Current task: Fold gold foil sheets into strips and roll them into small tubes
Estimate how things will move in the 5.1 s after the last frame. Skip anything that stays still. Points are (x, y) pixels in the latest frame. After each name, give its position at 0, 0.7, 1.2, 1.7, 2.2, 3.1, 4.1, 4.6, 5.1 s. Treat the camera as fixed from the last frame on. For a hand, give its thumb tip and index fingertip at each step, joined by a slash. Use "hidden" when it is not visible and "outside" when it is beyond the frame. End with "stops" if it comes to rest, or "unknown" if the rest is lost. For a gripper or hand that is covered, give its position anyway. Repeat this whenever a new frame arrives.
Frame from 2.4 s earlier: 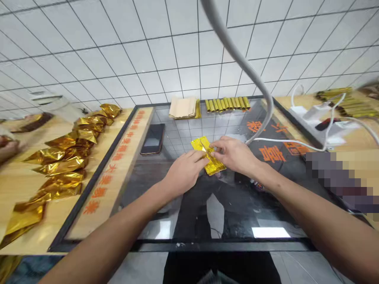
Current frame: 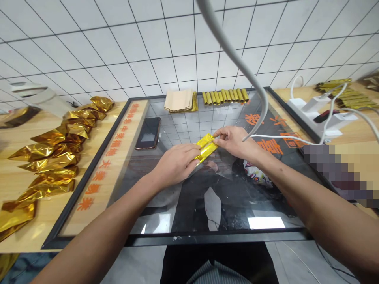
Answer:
left hand: (197, 160)/(202, 160) (198, 159)/(204, 156) (199, 160)/(206, 157) (201, 163)/(205, 157) (201, 164)/(207, 156) (211, 175)/(208, 157) (217, 188)/(210, 164) (215, 188)/(207, 167) (207, 184)/(203, 170)

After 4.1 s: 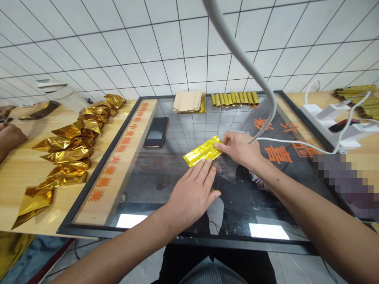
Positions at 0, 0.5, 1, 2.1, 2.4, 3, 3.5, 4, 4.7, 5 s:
left hand: (221, 192)/(215, 167) (218, 192)/(212, 170) (211, 187)/(208, 172) (216, 178)/(212, 161) stops
right hand: (217, 144)/(225, 147) (216, 144)/(225, 146) (217, 144)/(225, 146) (221, 139)/(227, 142) (215, 149)/(225, 141) (222, 138)/(231, 141) (215, 143)/(227, 139) (223, 138)/(228, 138) (211, 151)/(200, 145) (205, 159)/(199, 144)

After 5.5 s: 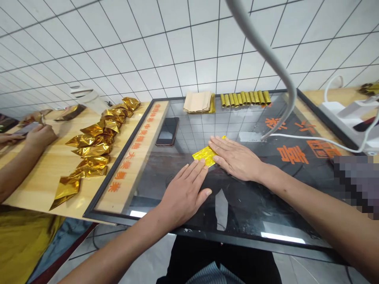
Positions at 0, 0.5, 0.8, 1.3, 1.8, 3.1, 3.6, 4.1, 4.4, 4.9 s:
left hand: (210, 189)/(208, 168) (222, 183)/(216, 159) (216, 182)/(209, 159) (219, 173)/(212, 154) (210, 175)/(204, 158) (214, 177)/(212, 158) (214, 178)/(212, 158) (205, 185)/(204, 166) (219, 178)/(215, 158) (210, 186)/(210, 164)
right hand: (214, 159)/(209, 144) (214, 158)/(209, 144) (213, 159)/(208, 144) (214, 158)/(209, 144) (213, 159)/(208, 144) (219, 152)/(215, 133) (215, 157)/(212, 143) (218, 155)/(215, 141) stops

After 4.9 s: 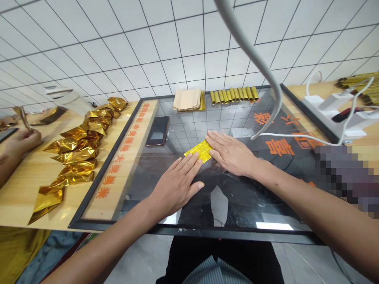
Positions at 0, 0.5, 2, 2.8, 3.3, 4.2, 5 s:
gold foil sheet folded into a strip: (201, 152) (201, 152) (202, 152) (204, 142) (209, 146) stops
left hand: (203, 183)/(202, 162) (201, 185)/(198, 166) (199, 169)/(200, 158) (187, 137)/(188, 143) (203, 149)/(209, 141) (206, 156)/(208, 140) (210, 160)/(209, 141)
right hand: (210, 152)/(207, 138) (210, 152)/(207, 138) (210, 151)/(206, 138) (216, 137)/(216, 134) (219, 140)/(218, 139) (204, 157)/(206, 139) (203, 155)/(204, 134)

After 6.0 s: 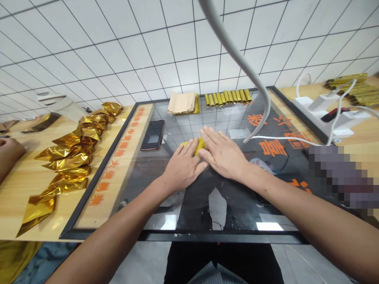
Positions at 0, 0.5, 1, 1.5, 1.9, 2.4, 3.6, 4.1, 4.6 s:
gold foil sheet folded into a strip: (201, 147) (200, 146) (199, 146) (200, 146) (201, 146) (201, 146) (201, 146) (194, 140) (203, 144)
left hand: (207, 164)/(205, 149) (201, 171)/(201, 153) (191, 173)/(191, 159) (200, 164)/(197, 146) (193, 158)/(196, 146) (190, 156)/(193, 152) (193, 157)/(195, 146) (189, 144)/(192, 144) (197, 161)/(203, 154)
right hand: (199, 150)/(201, 133) (202, 151)/(204, 137) (203, 151)/(204, 137) (205, 150)/(205, 137) (215, 137)/(212, 128) (217, 150)/(210, 137) (220, 128)/(218, 121) (213, 129)/(213, 123) (221, 133)/(218, 129)

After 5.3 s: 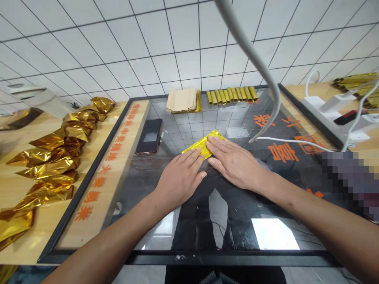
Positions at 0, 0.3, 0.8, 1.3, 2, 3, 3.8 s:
left hand: (205, 172)/(204, 156) (201, 180)/(197, 161) (194, 176)/(193, 167) (210, 171)/(210, 150) (213, 168)/(207, 148) (210, 178)/(206, 154) (202, 184)/(197, 165)
right hand: (210, 161)/(207, 144) (212, 158)/(210, 141) (212, 158)/(209, 141) (212, 157)/(209, 140) (209, 160)/(205, 143) (206, 160)/(201, 144) (210, 152)/(206, 137)

